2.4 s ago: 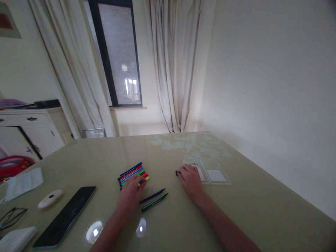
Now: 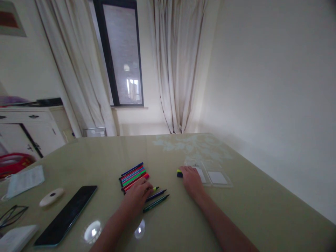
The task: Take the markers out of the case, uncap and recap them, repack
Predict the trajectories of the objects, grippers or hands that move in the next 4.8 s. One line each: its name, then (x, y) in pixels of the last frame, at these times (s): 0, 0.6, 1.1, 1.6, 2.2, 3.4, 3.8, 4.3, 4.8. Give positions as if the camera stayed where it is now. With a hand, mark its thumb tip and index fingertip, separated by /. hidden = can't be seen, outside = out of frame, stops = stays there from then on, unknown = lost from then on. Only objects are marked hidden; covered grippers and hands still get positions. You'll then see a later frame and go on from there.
magenta marker: hidden (145, 182) (157, 186) (149, 185) (147, 192) stops
orange marker: (139, 181) (139, 181) (139, 181) (139, 181) (143, 183) (147, 187) (142, 191) stops
brown marker: hidden hidden hidden hidden hidden hidden (139, 180) (157, 184) (133, 175)
magenta marker cap: hidden (149, 180) (164, 184) (179, 177) stops
orange marker cap: hidden hidden (146, 175) (146, 175) (149, 178) (187, 174) (188, 177) stops
brown marker cap: hidden hidden hidden hidden hidden hidden hidden (165, 183) (193, 166)
left hand: (153, 189)/(153, 192) (141, 185)/(141, 186) (155, 186)/(157, 188) (149, 186)/(150, 188) (138, 184)/(138, 185) (143, 184)/(145, 186) (134, 182)/(134, 180) (153, 185)/(154, 186) (137, 175)/(139, 174)
right hand: (185, 174)/(178, 170) (176, 176)/(170, 171) (167, 183)/(163, 183) (179, 178)/(177, 179) (177, 176)/(175, 174) (186, 174)/(184, 175) (188, 175)/(187, 177) (166, 185)/(165, 184) (191, 165)/(188, 166)

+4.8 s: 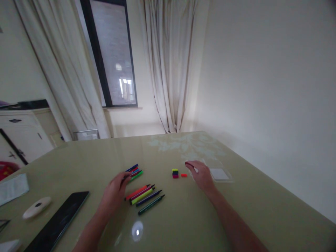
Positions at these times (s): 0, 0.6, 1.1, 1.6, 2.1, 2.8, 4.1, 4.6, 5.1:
brown marker: (127, 178) (137, 192) stops
bright green marker: (136, 176) (136, 176) (134, 182) (154, 190) (135, 182) (139, 189) stops
pink marker: hidden hidden hidden (130, 178) (130, 178) (130, 178) (136, 179) (156, 192) (131, 180)
brown marker cap: (188, 165) (182, 172) stops
bright green marker cap: (140, 173) (140, 173) (141, 177) (160, 188) (188, 164) (184, 179) hidden (182, 176) (182, 176)
pink marker cap: hidden hidden hidden hidden hidden hidden (144, 176) (164, 175) (184, 173)
left hand: (131, 178)/(134, 176) (127, 182)/(129, 180) (127, 185)/(128, 185) (156, 192)/(157, 189) (133, 182)/(135, 180) (124, 181)/(124, 179) (131, 180)/(133, 180) (154, 188)/(155, 191) (125, 180)/(127, 183)
right hand: (186, 164)/(183, 165) (186, 173)/(180, 172) (170, 177)/(166, 173) (159, 191)/(159, 187) (189, 163)/(185, 162) (187, 179)/(183, 179) (180, 174)/(181, 173) (158, 194)/(160, 192) (183, 172)/(183, 174)

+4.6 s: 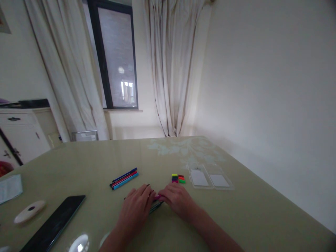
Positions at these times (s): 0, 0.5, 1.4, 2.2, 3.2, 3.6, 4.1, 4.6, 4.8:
pink marker: (155, 197) (129, 184) (139, 191) stops
light blue marker: (126, 181) (126, 181) (133, 182) (128, 180) (136, 191) stops
red marker: (125, 180) (125, 180) (125, 180) hidden (130, 180) (154, 190) (126, 180) (133, 189) (130, 190)
pink marker cap: (163, 179) (184, 179) (182, 185) stops
light blue marker cap: (136, 175) (136, 175) (137, 177) (186, 173) (173, 187) stops
red marker cap: hidden hidden hidden hidden (137, 175) (162, 189) (188, 175) (182, 179) (184, 178)
left hand: (153, 193)/(154, 197) (123, 184)/(124, 186) (124, 183)/(124, 183) (124, 179)/(125, 181) (120, 183)/(121, 183) (151, 191)/(152, 188) (123, 180)/(126, 179) (125, 180)/(128, 179) (117, 180)/(118, 176)
right hand: (157, 199)/(159, 197) (182, 177)/(182, 179) (182, 175)/(183, 179) (186, 172)/(182, 171) (174, 185)/(173, 185) (161, 192)/(158, 190) (186, 172)/(185, 173) (182, 182)/(181, 182) (182, 180)/(181, 181)

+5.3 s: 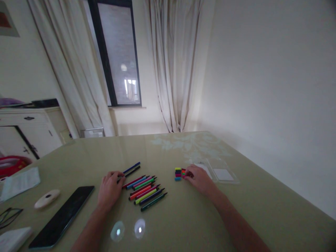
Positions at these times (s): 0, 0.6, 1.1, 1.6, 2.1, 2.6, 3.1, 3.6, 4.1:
black marker: (130, 173) (135, 169) (162, 187) (128, 174) (139, 177) (137, 180) (137, 180) (137, 180) hidden
dark blue marker: (130, 168) (130, 168) (130, 168) (130, 168) (130, 168) (131, 170) (160, 182) (131, 171) (133, 178)
black marker cap: (138, 167) (144, 163) (166, 188) (194, 162) (182, 183) stops
dark blue marker cap: hidden hidden (138, 164) (138, 164) (138, 164) (138, 165) (167, 182) (195, 164) (184, 161)
left hand: (123, 176)/(123, 177) (128, 173)/(129, 173) (159, 190)/(160, 186) (128, 173)/(131, 173) (139, 177)/(142, 176) (121, 177)/(123, 175) (158, 186)/(161, 184) (127, 173)/(131, 169) (163, 194)/(151, 174)
right hand: (186, 177)/(186, 178) (184, 178)/(184, 178) (165, 189)/(164, 187) (193, 162)/(190, 161) (181, 182)/(179, 181) (182, 182)/(181, 180) (167, 183)/(164, 183) (193, 162)/(194, 162) (183, 161)/(182, 162)

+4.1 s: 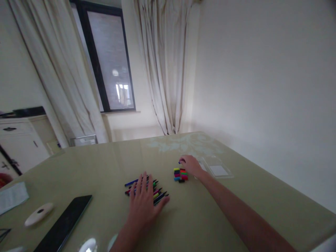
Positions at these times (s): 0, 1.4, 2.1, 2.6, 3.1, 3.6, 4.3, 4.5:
dark blue marker: (132, 183) hidden (140, 178) (138, 172) stops
clear plastic marker case: (211, 169) (211, 169) (211, 169) (211, 170) (203, 173) (201, 174) stops
left hand: (164, 196)/(150, 176) (138, 172)/(133, 170) (155, 190)/(148, 178) (150, 180)/(143, 171) (149, 181)/(143, 172) (149, 183)/(143, 173) (151, 177)/(151, 180) (150, 178)/(150, 183)
right hand: (181, 161)/(179, 163) (142, 222)/(141, 193) (187, 165)/(184, 154) (197, 165)/(196, 167) (193, 166)/(192, 171) (190, 168)/(190, 171) (187, 166)/(186, 163) (183, 167)/(182, 169)

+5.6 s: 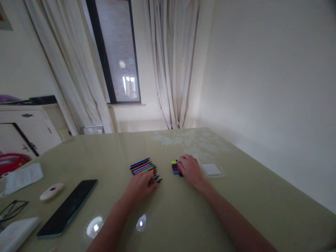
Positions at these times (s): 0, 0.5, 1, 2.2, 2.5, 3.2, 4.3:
dark green marker: (154, 183) (157, 185) (161, 183) (169, 180) (171, 182) (178, 200) (173, 203)
dark purple marker: hidden hidden hidden (146, 183) (146, 183) (146, 183) (157, 175)
dark green marker cap: hidden hidden (168, 162) (176, 176) (178, 179) (185, 198) (185, 198)
left hand: (156, 183)/(152, 185) (159, 185)/(157, 185) (164, 181)/(161, 183) (171, 183)/(172, 179) (174, 184)/(174, 183) (183, 202)/(183, 199) (161, 175)/(160, 177)
right hand: (179, 162)/(178, 163) (167, 164)/(168, 165) (168, 165)/(166, 164) (175, 180)/(177, 177) (175, 183)/(177, 180) (194, 169)/(192, 165) (174, 166)/(172, 165)

